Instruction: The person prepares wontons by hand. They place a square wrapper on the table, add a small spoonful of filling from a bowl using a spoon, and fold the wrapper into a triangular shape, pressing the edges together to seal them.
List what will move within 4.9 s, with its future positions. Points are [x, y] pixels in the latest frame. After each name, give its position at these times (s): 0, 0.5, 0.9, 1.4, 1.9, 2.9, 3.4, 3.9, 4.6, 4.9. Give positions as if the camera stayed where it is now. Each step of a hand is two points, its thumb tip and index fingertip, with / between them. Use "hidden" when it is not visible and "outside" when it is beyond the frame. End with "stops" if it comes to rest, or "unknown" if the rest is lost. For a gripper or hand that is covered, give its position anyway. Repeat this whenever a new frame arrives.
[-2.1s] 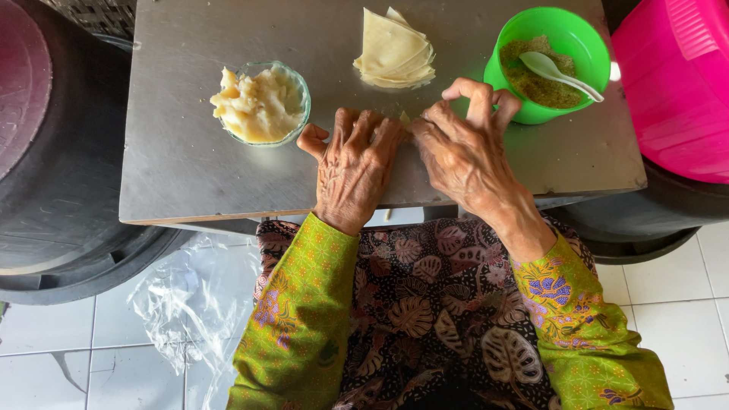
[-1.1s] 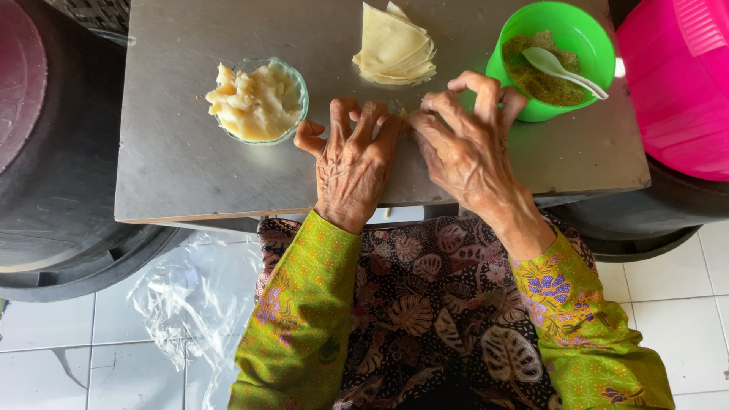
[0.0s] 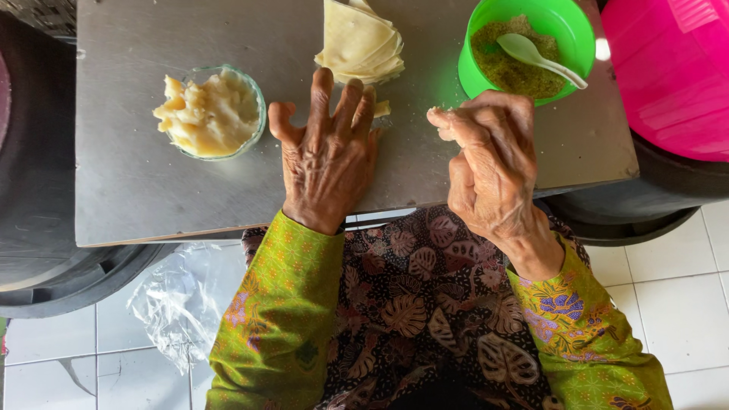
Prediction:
small rolled wonton: [379, 109] [391, 85] [434, 134] [437, 144] [441, 142] [389, 179] [237, 218] [223, 219] [257, 218] [256, 219]
left hand: [373, 127]/[360, 92] [382, 102]/[372, 70] [422, 158]/[402, 103] [424, 177]/[417, 143] [423, 172]/[425, 161] [391, 199]/[374, 178] [250, 223]/[225, 219] [230, 226]/[207, 214] [266, 224]/[244, 207] [270, 224]/[250, 204]
right hand: [467, 138]/[439, 111] [474, 134]/[456, 105] [439, 150]/[422, 126] [441, 159]/[428, 140] [445, 160]/[432, 135] [410, 185]/[405, 155] [278, 154]/[254, 134] [267, 161]/[257, 143] [290, 226]/[248, 204] [296, 233]/[238, 206]

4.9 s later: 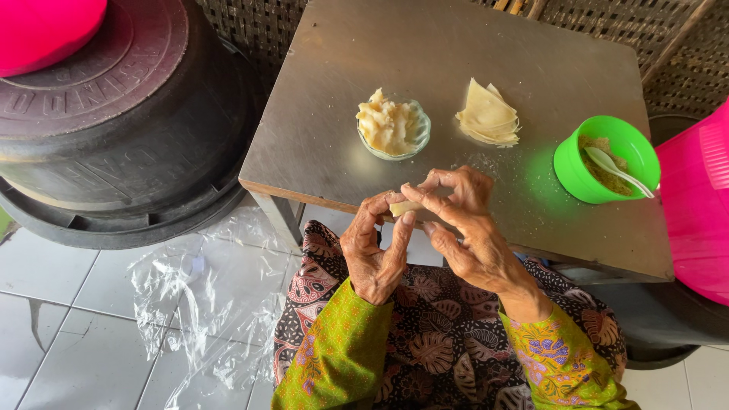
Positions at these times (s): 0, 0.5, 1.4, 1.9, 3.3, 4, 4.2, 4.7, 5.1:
small rolled wonton: [406, 207] [408, 206] [426, 211] [440, 217] hidden hidden hidden hidden hidden
thin triangular wonton wrapper: hidden hidden hidden hidden hidden [487, 108] [493, 97] [520, 68] [517, 140]
left hand: [411, 216]/[403, 195] [411, 216]/[404, 199] [426, 225]/[421, 206] [438, 231]/[432, 210] [566, 255]/[570, 228] [487, 215]/[490, 190] [485, 202]/[485, 179] [480, 183]/[470, 158] [496, 188]/[464, 138]
right hand: [431, 229]/[407, 191] [445, 225]/[433, 199] [445, 221]/[447, 210] [449, 225]/[460, 211] unknown

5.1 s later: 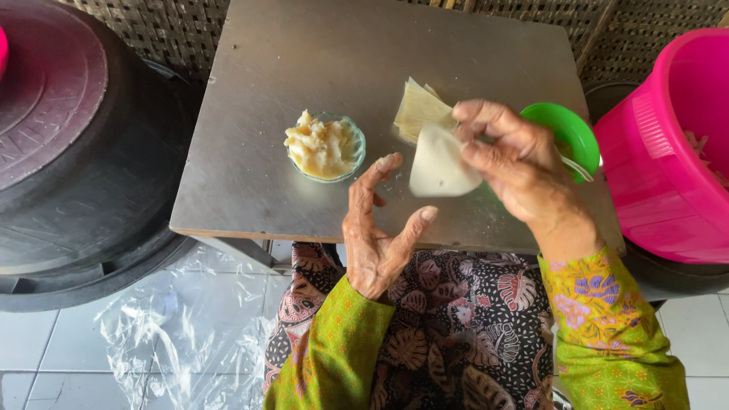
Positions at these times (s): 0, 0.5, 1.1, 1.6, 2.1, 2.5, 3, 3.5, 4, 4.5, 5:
thin triangular wonton wrapper: [441, 164] [431, 209] [421, 189] [424, 199] stops
left hand: [428, 214]/[390, 167] [415, 226]/[420, 210] [400, 225]/[394, 195] [421, 242]/[404, 220] [418, 244]/[403, 209] [420, 247]/[401, 217] [421, 246]/[402, 215] [422, 244]/[404, 217] [426, 245]/[408, 212] stops
right hand: [469, 150]/[459, 116] [461, 209]/[456, 169] [432, 211]/[429, 184] [434, 198]/[427, 176] [351, 192]/[341, 173] [347, 203]/[348, 173] [347, 198]/[349, 177] [437, 195]/[426, 179] [459, 191]/[433, 169] [465, 189]/[440, 169] [454, 187]/[430, 173]

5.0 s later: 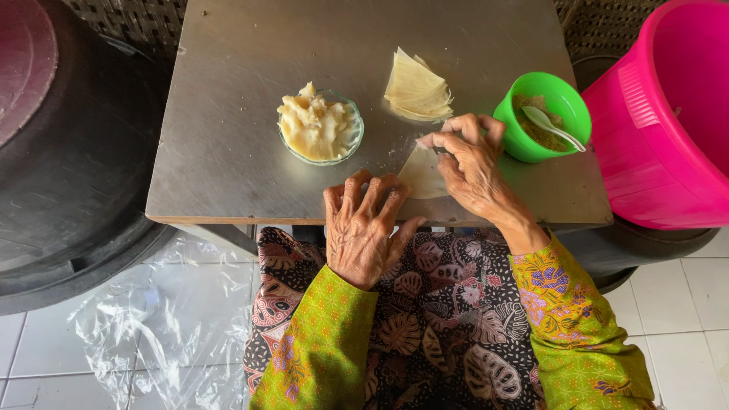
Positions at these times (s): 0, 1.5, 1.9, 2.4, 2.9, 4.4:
right hand: [448, 160]/[423, 146] [456, 189]/[434, 175] [444, 188]/[426, 177] [445, 170]/[427, 157] [458, 180]/[435, 160] [570, 134]/[569, 132]

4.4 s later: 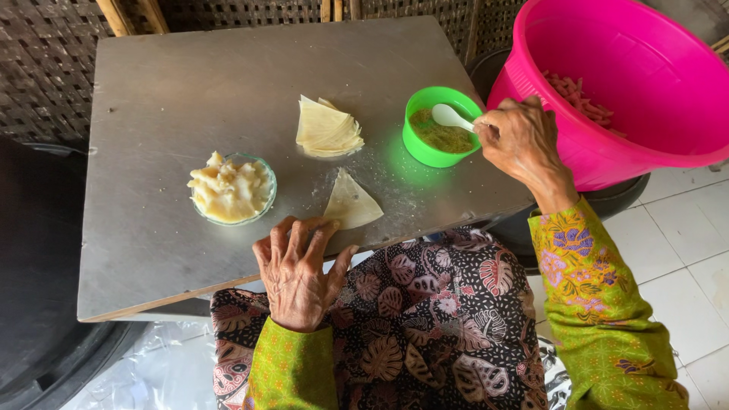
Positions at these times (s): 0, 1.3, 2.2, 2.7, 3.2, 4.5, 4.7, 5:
white plastic spoon: [458, 121] [388, 204] [384, 211] [383, 210] [390, 203] [463, 136] stops
left hand: [353, 247]/[332, 224] [352, 252]/[331, 227] [353, 253]/[323, 225] [352, 249]/[325, 219] [357, 245]/[329, 214] [362, 232]/[343, 214] [362, 229]/[344, 212] [358, 226]/[344, 212]
right hand: [481, 129]/[480, 127] [430, 198]/[428, 196] [433, 216]/[425, 210] [432, 216]/[424, 205] [431, 209]/[429, 201] [393, 221]/[388, 207] [388, 220]/[385, 205] [383, 225]/[379, 204]

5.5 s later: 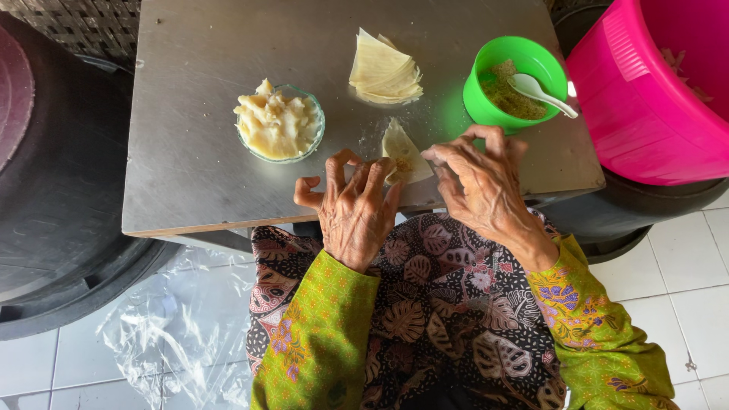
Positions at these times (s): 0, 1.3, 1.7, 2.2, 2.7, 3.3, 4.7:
right hand: [444, 176]/[429, 152] [424, 178]/[422, 142] [443, 177]/[429, 141] [430, 183]/[419, 142] [424, 170]/[409, 136] [416, 176]/[403, 127] [415, 186]/[394, 139]

